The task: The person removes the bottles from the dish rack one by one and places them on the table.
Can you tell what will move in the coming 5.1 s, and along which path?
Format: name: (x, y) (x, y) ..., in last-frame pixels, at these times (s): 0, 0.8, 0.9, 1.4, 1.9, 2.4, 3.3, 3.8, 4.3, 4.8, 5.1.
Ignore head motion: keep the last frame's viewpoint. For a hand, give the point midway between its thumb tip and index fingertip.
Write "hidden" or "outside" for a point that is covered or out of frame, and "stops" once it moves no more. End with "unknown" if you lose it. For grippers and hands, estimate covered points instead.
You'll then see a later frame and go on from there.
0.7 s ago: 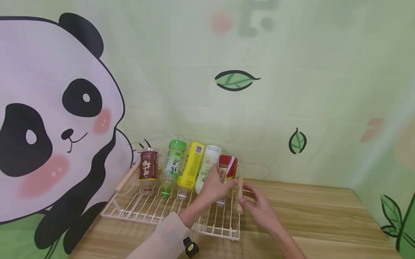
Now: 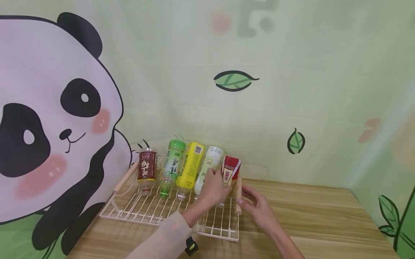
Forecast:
red and gold label tea bottle: (229, 175) (228, 178) (228, 178) (233, 172) (239, 181) (238, 190) (285, 177) (329, 173) (351, 173) (365, 191) (365, 199)
left hand: (223, 174) (223, 173) (223, 173) (225, 174) (231, 177) (233, 185) (216, 167) (204, 160) (207, 165) (209, 165) (209, 168)
right hand: (234, 188) (235, 187) (235, 187) (245, 183) (244, 179) (240, 186) (280, 176) (319, 172) (338, 172) (353, 186) (354, 194)

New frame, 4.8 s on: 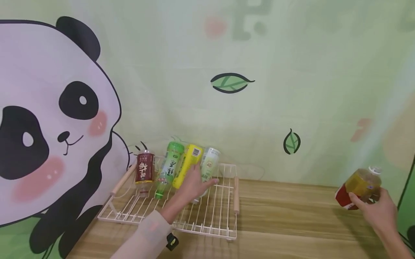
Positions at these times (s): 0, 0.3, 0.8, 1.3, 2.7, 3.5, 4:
red and gold label tea bottle: (359, 189) (359, 197) (357, 203) stops
pale green and white bottle: (207, 170) (208, 168) (209, 171) (212, 172) (213, 173) (235, 176) (245, 186)
left hand: (206, 166) (207, 168) (204, 174) (205, 181) (209, 179) (223, 177) (232, 179)
right hand: (347, 185) (349, 193) (347, 198) (346, 200) (328, 203) (279, 170) (251, 177)

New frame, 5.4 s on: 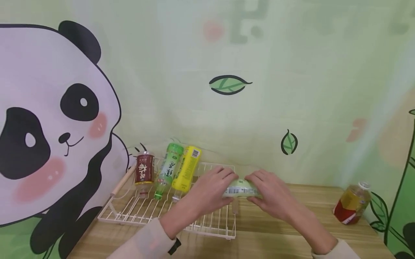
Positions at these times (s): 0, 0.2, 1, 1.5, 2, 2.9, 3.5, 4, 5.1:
pale green and white bottle: (239, 189) (238, 189) (252, 185) (279, 175) (306, 174) (332, 188) (333, 198) stops
yellow label bottle: (185, 172) (185, 172) (185, 172) (185, 172) (185, 172) (188, 169) (189, 170) (191, 171) (195, 169)
left hand: (232, 184) (231, 184) (213, 162) (189, 149) (184, 161) (188, 171) (185, 171) (185, 172) (190, 169)
right hand: (241, 185) (241, 185) (256, 182) (275, 177) (295, 173) (317, 185) (320, 194) (320, 195) (320, 209)

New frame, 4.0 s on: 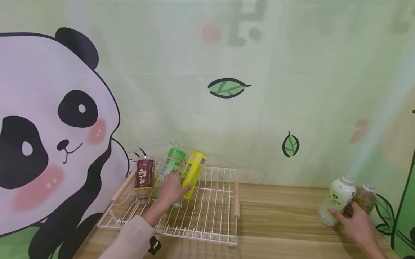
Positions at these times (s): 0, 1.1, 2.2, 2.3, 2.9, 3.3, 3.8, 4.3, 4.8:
yellow label bottle: (191, 175) (195, 173) (230, 183) (232, 185) (233, 197) (233, 199) (233, 200) (232, 200) (237, 188)
left hand: (185, 176) (191, 173) (215, 182) (218, 184) (225, 191) (225, 193) (226, 194) (227, 194) (211, 180)
right hand: (324, 197) (324, 212) (264, 183) (255, 182) (232, 191) (232, 195) (231, 195) (232, 194) (242, 184)

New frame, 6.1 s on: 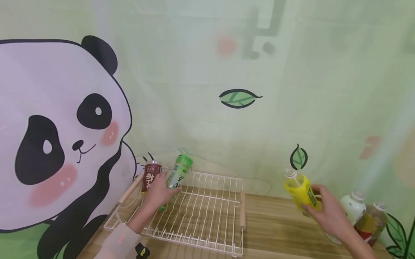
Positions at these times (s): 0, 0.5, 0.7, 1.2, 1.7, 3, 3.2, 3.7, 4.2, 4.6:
yellow label bottle: (302, 193) (315, 204) (316, 207) (315, 209) (318, 210) (323, 210) stops
green tea bottle with green cap: (177, 176) (179, 176) (179, 176) (182, 179) (179, 176) (185, 177) (196, 178) (231, 189) (234, 195) (236, 197)
left hand: (174, 175) (174, 179) (173, 180) (175, 184) (174, 182) (180, 181) (190, 181) (216, 186) (225, 190) (229, 191)
right hand: (296, 191) (306, 200) (307, 202) (307, 204) (309, 205) (311, 226) (300, 219) (257, 192) (234, 190) (236, 193)

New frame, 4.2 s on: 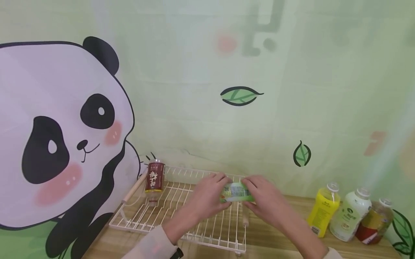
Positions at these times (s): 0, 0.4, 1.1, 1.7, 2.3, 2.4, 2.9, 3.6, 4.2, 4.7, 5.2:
green tea bottle with green cap: (235, 192) (236, 194) (234, 194) (237, 195) (276, 185) (280, 189) (293, 200) (295, 207) (295, 206) (298, 201) (298, 201)
dark maroon label bottle: (155, 181) (155, 181) (155, 181) (155, 181) (158, 172) (156, 175) (156, 177) (157, 177) (167, 176) (195, 176) (230, 192)
left hand: (227, 188) (231, 189) (230, 191) (230, 188) (168, 169) (162, 170) (157, 177) (157, 179) (165, 177) (191, 177) (218, 189)
right hand: (237, 188) (239, 190) (236, 191) (245, 191) (270, 186) (273, 188) (282, 197) (286, 203) (286, 207) (286, 217) (254, 191)

